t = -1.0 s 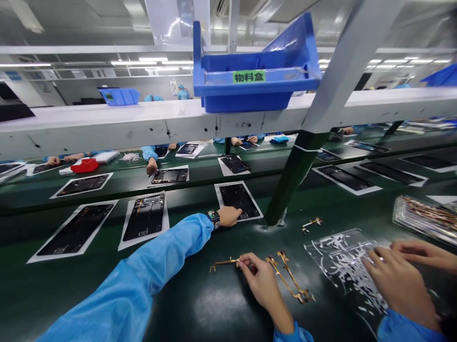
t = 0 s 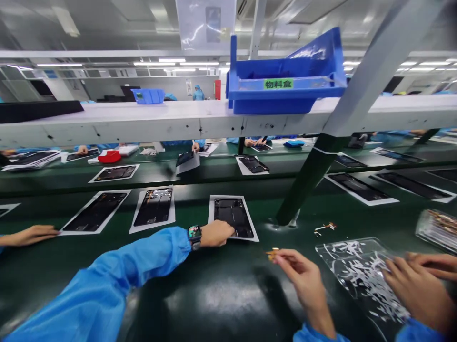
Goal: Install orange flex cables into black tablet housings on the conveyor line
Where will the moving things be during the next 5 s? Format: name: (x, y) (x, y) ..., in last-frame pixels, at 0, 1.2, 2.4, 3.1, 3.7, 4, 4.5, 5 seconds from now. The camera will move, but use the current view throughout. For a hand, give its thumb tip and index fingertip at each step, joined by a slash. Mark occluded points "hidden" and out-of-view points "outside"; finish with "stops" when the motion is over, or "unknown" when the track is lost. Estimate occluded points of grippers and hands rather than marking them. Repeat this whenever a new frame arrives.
black tablet housing on white sheet: (233, 218) (207, 314) stops
orange flex cable: (273, 254) (179, 282) (183, 284) (184, 285) (184, 284) (184, 284) (181, 283) (183, 289)
left hand: (224, 238)/(226, 239) (169, 307)/(179, 285) (178, 309)/(184, 300) (180, 312)/(185, 308) (181, 313)/(185, 309) (180, 313)/(186, 309) (180, 313)/(184, 300) (176, 323)/(184, 303)
right hand: (277, 256)/(274, 257) (180, 268)/(182, 272) (184, 272)/(184, 260) (184, 268)/(187, 258) (183, 268)/(187, 257) (183, 268)/(187, 257) (187, 254)/(185, 255) (198, 276)/(198, 280)

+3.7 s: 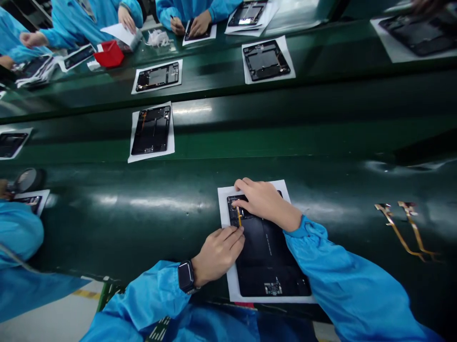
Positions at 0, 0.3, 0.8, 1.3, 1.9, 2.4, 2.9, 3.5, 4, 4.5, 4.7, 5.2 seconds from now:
small red-handled tool: hidden hidden hidden (278, 225) (268, 224) (258, 239) (250, 242) (241, 246) (241, 246) (244, 251) stops
left hand: (242, 244)/(244, 239) (242, 244)/(245, 238) (242, 245)/(244, 233) (238, 250)/(243, 235) (237, 257)/(245, 240) (234, 262)/(244, 245) (230, 266)/(239, 251) (230, 270)/(238, 254) stops
right hand: (235, 201)/(239, 191) (235, 202)/(238, 191) (245, 193)/(240, 192) (268, 223)/(266, 226) (266, 222)/(265, 220) (260, 242)/(253, 238) (246, 246)/(243, 248) (239, 250)/(238, 246) (242, 252)/(239, 246) (242, 250)/(239, 246) (245, 250)/(243, 245) (238, 248)/(237, 246)

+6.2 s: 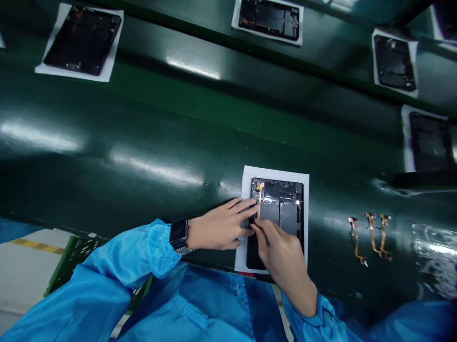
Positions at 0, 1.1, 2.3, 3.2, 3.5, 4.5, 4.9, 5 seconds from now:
black tablet housing on white sheet: (276, 226) (271, 226) (244, 101) (223, 90) stops
black tablet housing on white sheet: (431, 143) (431, 143) (431, 143) (433, 128) (371, 146) (274, 226) stops
orange flex cable: (259, 203) (235, 195) hidden (206, 74) stops
orange flex cable: (356, 242) (356, 242) (333, 218) (371, 227) (387, 231) (298, 246) (274, 198) (272, 193)
left hand: (243, 244)/(253, 232) (262, 230)/(271, 222) (322, 47)/(321, 36) (409, 163)/(412, 154) (336, 161)/(335, 159) (278, 258)/(295, 237) (259, 213)/(259, 215) (262, 210)/(263, 212)
right hand: (257, 227)/(253, 228) (364, 246)/(350, 245) (367, 213)/(353, 212) unknown

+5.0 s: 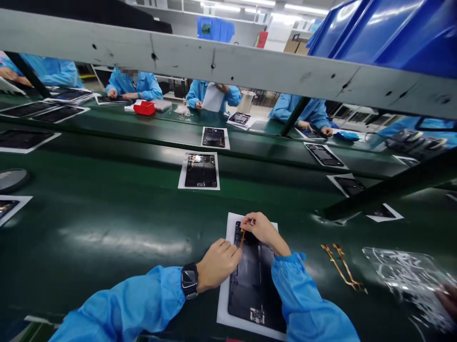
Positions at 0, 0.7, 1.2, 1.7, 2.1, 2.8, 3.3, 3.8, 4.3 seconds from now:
small red-handled tool: hidden hidden hidden hidden hidden hidden hidden (270, 241) (263, 260)
left hand: (236, 254)/(238, 256) (240, 252)/(243, 249) (240, 254)/(242, 253) (241, 257)/(244, 254) (242, 257)/(244, 256) (242, 258)/(244, 256) (245, 265)/(244, 257) (240, 266)/(244, 257) (232, 267)/(240, 259)
right hand: (244, 226)/(242, 228) (242, 227)/(248, 223) (244, 230)/(246, 223) (244, 226)/(247, 222) (244, 228)/(247, 222) (244, 227)/(247, 221) (244, 227)/(248, 221) (268, 241)/(261, 241) (260, 260)/(256, 258)

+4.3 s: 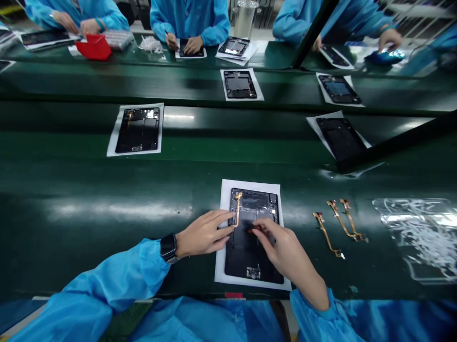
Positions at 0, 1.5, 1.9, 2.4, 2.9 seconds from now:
small red-handled tool: (258, 228) (238, 231) (235, 229) (232, 228) (254, 219)
right hand: (256, 229)/(252, 226) (238, 233)/(233, 228) (235, 230)/(229, 231) (240, 230)/(236, 231) (259, 216)/(253, 212)

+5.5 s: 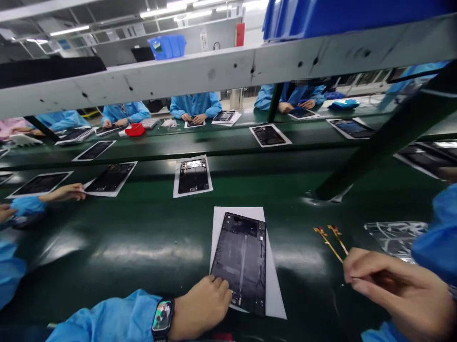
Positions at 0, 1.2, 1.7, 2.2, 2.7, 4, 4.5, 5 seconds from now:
orange flex cable: (346, 283) (251, 312) (227, 269) (226, 238) stops
small red-handled tool: hidden (307, 292) (276, 253) hidden hidden hidden hidden hidden
left hand: (222, 309)/(224, 305) (236, 217)/(235, 220) (241, 248)/(247, 235) (215, 254)/(221, 251) (219, 247)/(223, 247) (224, 253)/(227, 251) stops
right hand: (348, 277)/(355, 279) (276, 290)/(277, 293) (250, 252)/(249, 253) (230, 225)/(228, 228) (226, 223)/(226, 221) (227, 225)/(230, 218) stops

